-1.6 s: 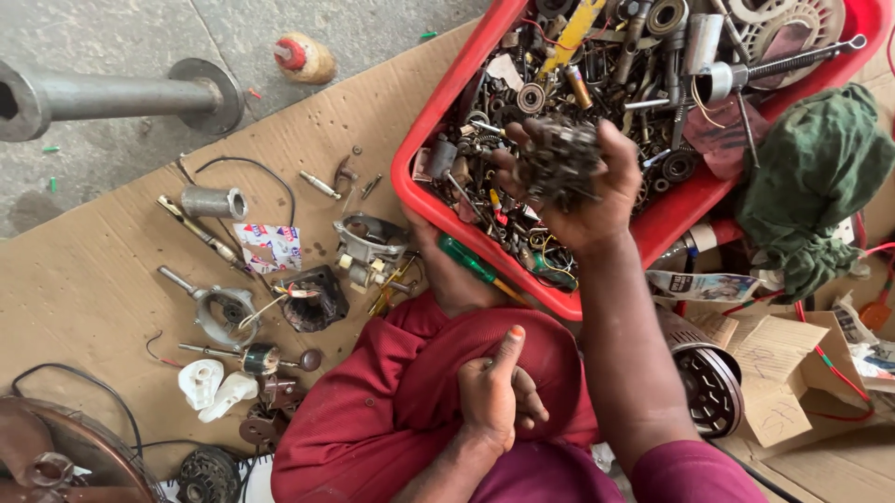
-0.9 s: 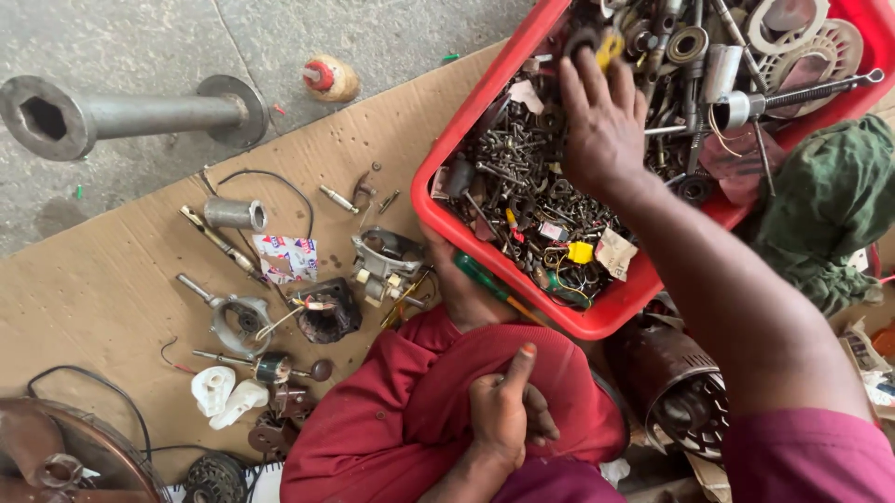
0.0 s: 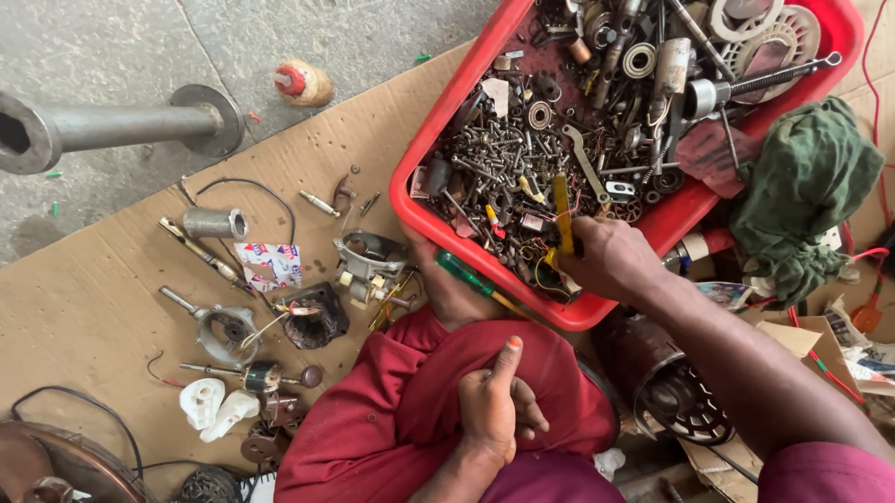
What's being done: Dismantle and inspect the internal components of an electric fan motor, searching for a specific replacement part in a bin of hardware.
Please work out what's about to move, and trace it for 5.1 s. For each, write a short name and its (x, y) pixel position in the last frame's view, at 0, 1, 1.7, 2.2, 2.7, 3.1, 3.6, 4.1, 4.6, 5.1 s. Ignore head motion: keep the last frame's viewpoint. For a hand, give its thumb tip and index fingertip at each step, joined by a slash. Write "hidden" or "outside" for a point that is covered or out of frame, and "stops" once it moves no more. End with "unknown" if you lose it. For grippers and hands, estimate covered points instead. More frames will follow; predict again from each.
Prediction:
flat yellow strip: (562, 214) hidden (550, 245) stops
right hand: (562, 257)/(577, 234) (551, 247)/(518, 198) (561, 142)/(562, 130) (549, 140)/(552, 132) (556, 144)/(556, 143) (576, 154)/(575, 142) (620, 187)/(621, 169) (574, 140)/(613, 96) (576, 137)/(581, 116) (571, 67)/(605, 36)

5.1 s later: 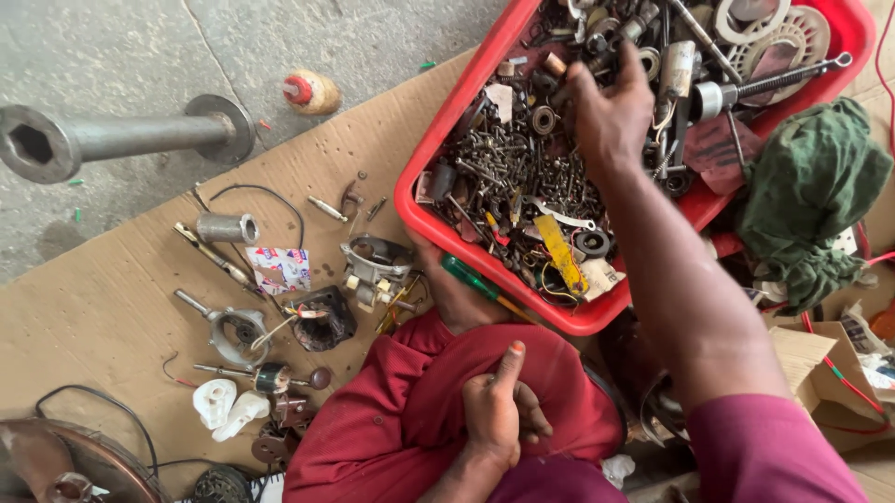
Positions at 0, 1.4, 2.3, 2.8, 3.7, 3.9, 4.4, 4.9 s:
white plastic gear: hidden outside (542, 111) stops
steel ball bearing: (647, 63) (647, 63) (647, 63) (647, 63) (588, 144) stops
long steel shaft: (706, 42) (706, 42) (667, 24) hidden hidden hidden hidden hidden
right hand: (578, 77)/(611, 46) outside (622, 33)/(633, 9) (612, 55)/(607, 17) (581, 110)/(569, 96) (587, 89)/(612, 23) (617, 28)/(613, 12) (601, 25)/(606, 11)

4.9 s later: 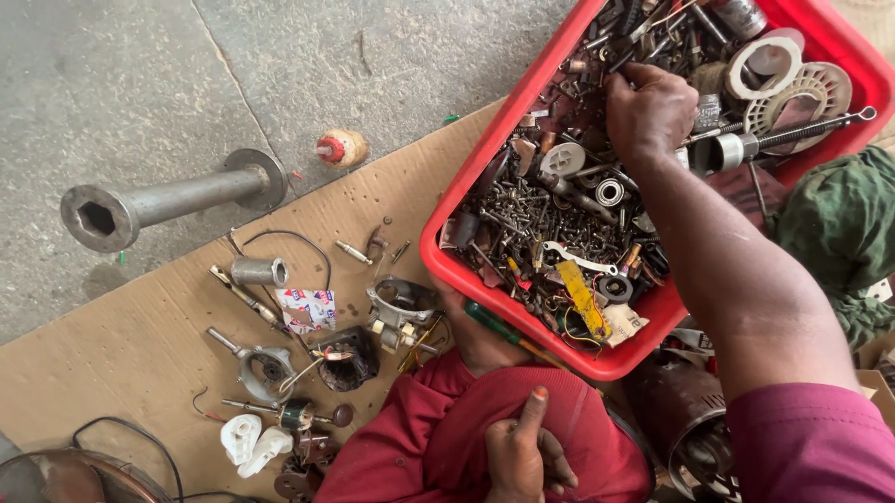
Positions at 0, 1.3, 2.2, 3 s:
left hand: (533, 388)/(549, 457) (528, 397)/(542, 456) (530, 381)/(546, 441) (517, 392)/(533, 445)
right hand: (619, 82)/(625, 69) (409, 211)/(415, 201) (586, 179)/(605, 113) (614, 235)/(602, 179)

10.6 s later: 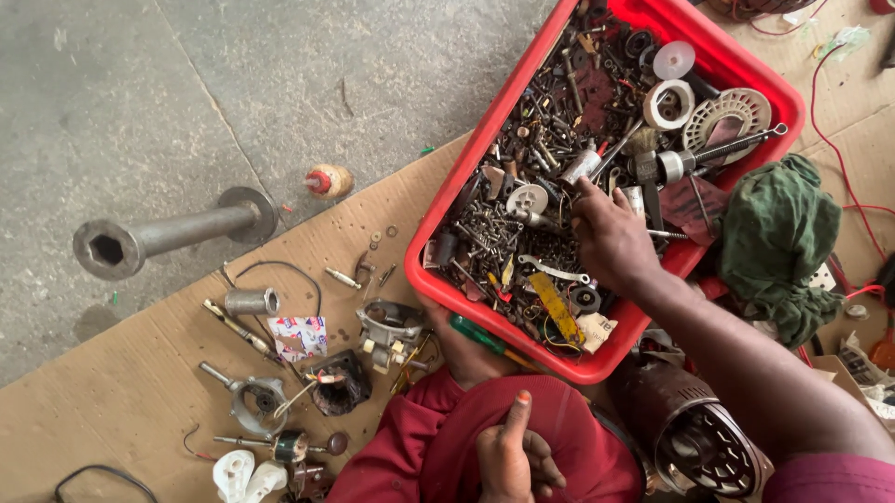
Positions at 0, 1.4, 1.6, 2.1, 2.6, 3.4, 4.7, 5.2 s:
short metal pin: hidden (363, 473) (370, 463) (387, 481) (406, 477) (406, 496) (488, 343) (499, 267)
small metal washers: hidden hidden hidden hidden hidden hidden (349, 486) (342, 465)
left hand: (516, 394)/(537, 451) outside/(361, 455) outside/(354, 458) (360, 496)/(372, 475) (388, 498)/(390, 479) outside/(388, 501) (344, 497)/(340, 483) (340, 480)/(334, 469)
right hand: (578, 218)/(577, 213) (388, 496)/(364, 464) (392, 482)/(377, 455) (401, 484)/(388, 460) (418, 480)/(405, 467) (431, 485)/(416, 472) (515, 345)/(511, 331) (520, 284)/(523, 265)

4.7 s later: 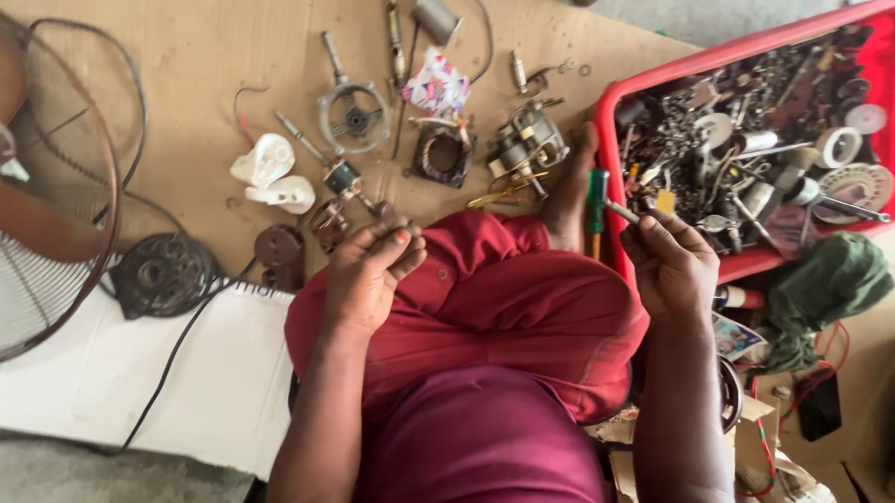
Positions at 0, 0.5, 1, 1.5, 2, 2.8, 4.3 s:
short metal pin: (622, 212) (651, 174) (650, 132) (642, 144) (635, 155) (649, 160) hidden
small metal washers: (411, 232) (406, 213) (393, 217) (381, 221) (382, 221) (384, 221) (287, 250)
left hand: (399, 236)/(401, 223) (393, 225)/(394, 211) (388, 222)/(389, 210) (359, 221)/(372, 205) (374, 230)/(371, 208) (378, 234)/(371, 219) (284, 263)/(273, 252)
right hand: (655, 223)/(656, 213) (660, 196)/(670, 186) (654, 158)/(668, 149) (632, 158)/(640, 151) (649, 167)/(656, 154) (657, 182)/(668, 173) (639, 189)/(655, 183)

